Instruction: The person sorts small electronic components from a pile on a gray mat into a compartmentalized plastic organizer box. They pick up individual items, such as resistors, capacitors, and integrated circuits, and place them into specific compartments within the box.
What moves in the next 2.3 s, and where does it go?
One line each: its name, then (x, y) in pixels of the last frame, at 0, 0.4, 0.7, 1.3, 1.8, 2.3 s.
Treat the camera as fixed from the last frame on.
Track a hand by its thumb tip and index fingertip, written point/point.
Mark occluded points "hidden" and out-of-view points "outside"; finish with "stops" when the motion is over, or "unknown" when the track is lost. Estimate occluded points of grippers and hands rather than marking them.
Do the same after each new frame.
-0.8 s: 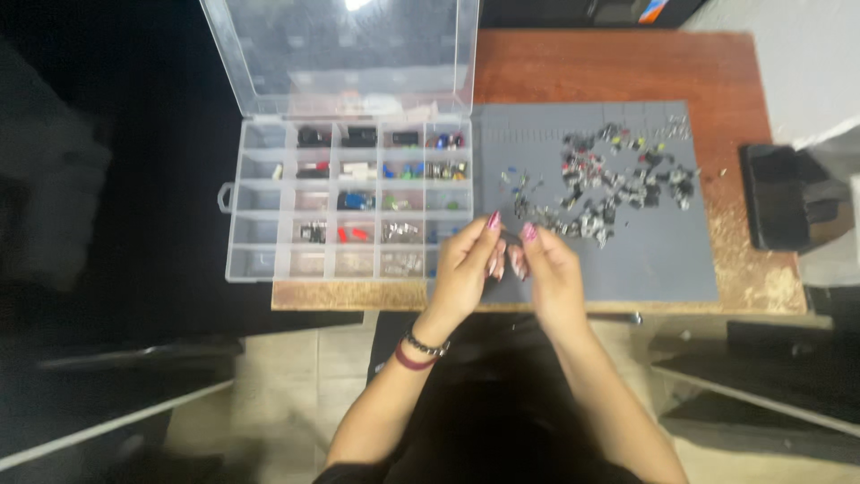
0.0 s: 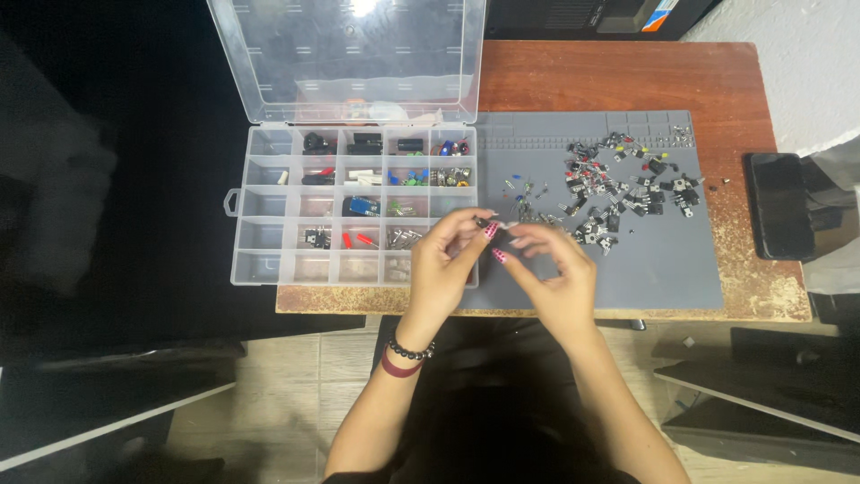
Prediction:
small black component with metal leads: (488, 225) (500, 240) (508, 237) (509, 238) (514, 232) (491, 223)
left hand: (487, 233)/(490, 214) (507, 262)/(497, 216) (506, 248)/(511, 239) (506, 250)/(506, 222) (512, 239)/(518, 221) (493, 228)/(495, 216)
right hand: (502, 254)/(513, 229) (497, 266)/(499, 227) (495, 247)/(515, 229) (533, 233)/(517, 241) (528, 236)/(512, 242) (513, 248)/(530, 218)

